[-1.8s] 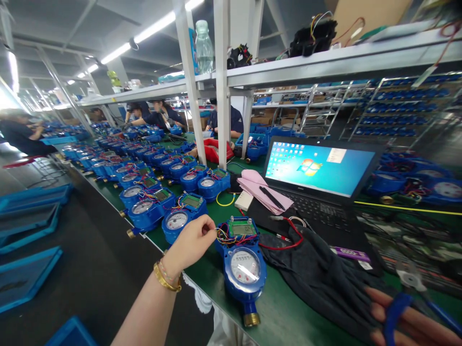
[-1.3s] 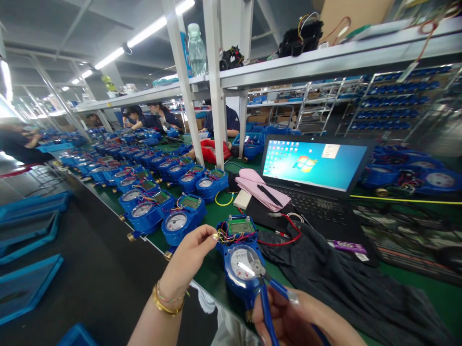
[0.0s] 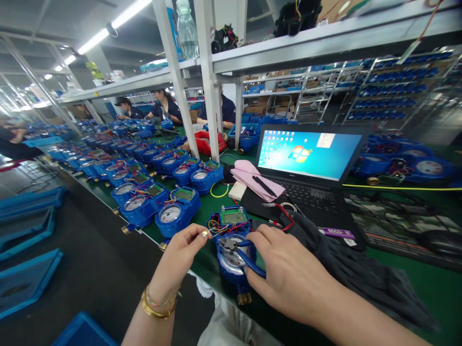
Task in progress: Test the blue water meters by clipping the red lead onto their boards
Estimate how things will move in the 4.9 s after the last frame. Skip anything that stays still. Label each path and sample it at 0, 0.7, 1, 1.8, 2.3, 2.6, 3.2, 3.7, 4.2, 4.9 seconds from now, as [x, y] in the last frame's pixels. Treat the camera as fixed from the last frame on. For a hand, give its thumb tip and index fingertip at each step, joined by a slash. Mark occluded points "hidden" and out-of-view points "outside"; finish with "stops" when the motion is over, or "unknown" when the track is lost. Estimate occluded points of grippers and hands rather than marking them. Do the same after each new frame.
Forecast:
blue-handled wire cutters: [243, 253] [243, 240] [240, 241] [240, 239] [239, 241] [240, 238] stops
left hand: [210, 232]/[212, 237] [208, 228]/[211, 225] [209, 227]/[209, 233] [212, 230]/[212, 239] [209, 228]/[210, 236] [208, 227]/[212, 235] [211, 224]/[214, 230] stops
right hand: [251, 263]/[247, 249] [250, 249]/[246, 233] [247, 250]/[242, 230] [246, 246]/[241, 226] [246, 248]/[239, 227] [245, 244]/[239, 223] [246, 237]/[240, 217] [247, 239]/[240, 219] [247, 237]/[241, 219] [246, 242]/[239, 223]

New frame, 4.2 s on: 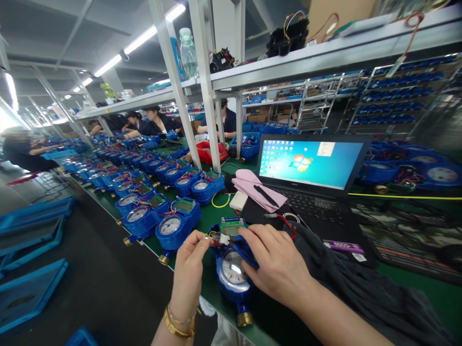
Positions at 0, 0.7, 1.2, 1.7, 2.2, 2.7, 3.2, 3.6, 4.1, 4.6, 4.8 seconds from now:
blue-handled wire cutters: [238, 248] [239, 249] [240, 250] [238, 249] [247, 251] [259, 240] [259, 238] [252, 251] [235, 269] [232, 263] [230, 263]
left hand: [210, 235]/[211, 244] [211, 236]/[211, 244] [211, 237]/[211, 244] [211, 237]/[211, 244] [216, 237]/[216, 243] [216, 238]/[210, 242] [200, 234]/[203, 242] [193, 246]/[190, 235] [210, 252]/[211, 254] [208, 255]/[211, 258] [207, 255]/[211, 258]
right hand: [246, 251]/[239, 231] [246, 256]/[238, 236] [247, 258]/[238, 236] [246, 256]/[238, 235] [246, 261]/[238, 259] [255, 252]/[246, 244] [260, 248]/[245, 247] [252, 253]/[240, 262] [244, 279]/[239, 271] [235, 271]/[238, 270] [235, 272]/[240, 274]

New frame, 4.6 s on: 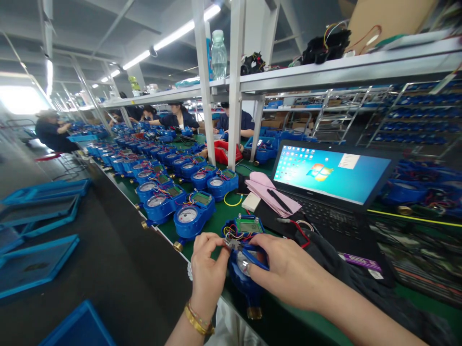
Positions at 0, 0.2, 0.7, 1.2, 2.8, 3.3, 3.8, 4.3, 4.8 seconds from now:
blue-handled wire cutters: [249, 255] [248, 255] [270, 243] [272, 238] [197, 206] [247, 198] [374, 261] [383, 272] [393, 283]
red test lead with clip: [304, 235] [304, 235] [304, 235] [304, 235] [304, 235] [304, 235] [304, 235] [304, 235] [290, 240]
left hand: [224, 245]/[227, 249] [223, 246]/[227, 249] [183, 205]/[185, 206] [192, 191]/[188, 197] [184, 191]/[184, 195] [180, 191]/[181, 195] unknown
right hand: [252, 262]/[255, 262] [252, 263]/[257, 266] [267, 257]/[260, 255] [273, 253]/[263, 253] [187, 195]/[188, 209] [244, 192]/[238, 203] [372, 259]/[365, 246] [344, 246]/[337, 234] [279, 219]/[281, 216]

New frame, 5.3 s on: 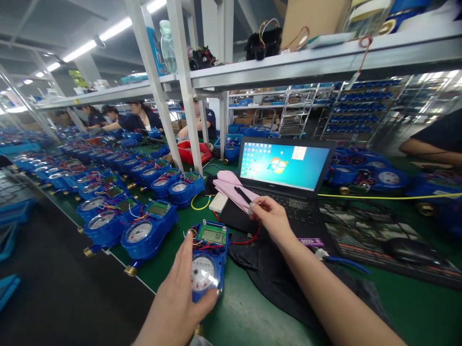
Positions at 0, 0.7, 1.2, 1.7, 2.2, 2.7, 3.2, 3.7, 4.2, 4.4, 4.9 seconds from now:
blue water meter: [206, 268] [213, 260] [218, 269] [222, 279] [221, 279] [221, 277] [220, 275] [220, 275] [215, 268] [213, 268] [217, 273]
red test lead with clip: [258, 227] [277, 244] [253, 232] [247, 260] [243, 263] [241, 263] [238, 262] [232, 266] [216, 262] [216, 261] [223, 263]
left hand: [204, 281]/[190, 233] [208, 275]/[205, 227] [226, 295]/[219, 236] [233, 308]/[222, 248] [231, 305]/[222, 248] [231, 301]/[223, 248] [228, 295]/[222, 248] [223, 292]/[221, 247] [212, 283]/[217, 246] [211, 282]/[218, 247] [212, 291]/[219, 247]
right hand: [249, 202]/[253, 205] [275, 264]/[277, 269] [248, 264]/[243, 258] [234, 287]/[231, 287] [233, 290]/[231, 290] [233, 290]/[229, 289] [233, 286]/[229, 287] [231, 287]/[227, 290] [223, 285]/[232, 291] [223, 284]/[232, 291] [225, 280]/[233, 293]

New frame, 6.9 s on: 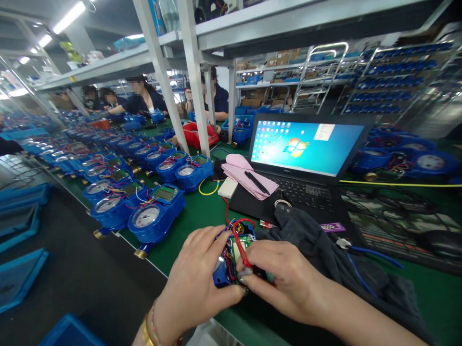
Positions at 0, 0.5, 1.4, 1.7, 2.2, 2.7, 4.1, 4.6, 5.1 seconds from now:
red test lead with clip: [240, 244] [238, 247] [245, 240] [253, 233] [253, 239] [251, 243] [240, 250] stops
left hand: [234, 284]/[233, 237] [230, 281]/[232, 236] [233, 280]/[233, 235] [237, 279]/[230, 232] [237, 277]/[232, 232] [238, 277]/[232, 231] [228, 278]/[230, 233] stops
right hand: [244, 272]/[246, 283] [243, 274]/[249, 284] [246, 268]/[247, 277] [250, 263]/[249, 268] [246, 264]/[244, 268] [246, 268]/[241, 270] [241, 272]/[237, 275] stops

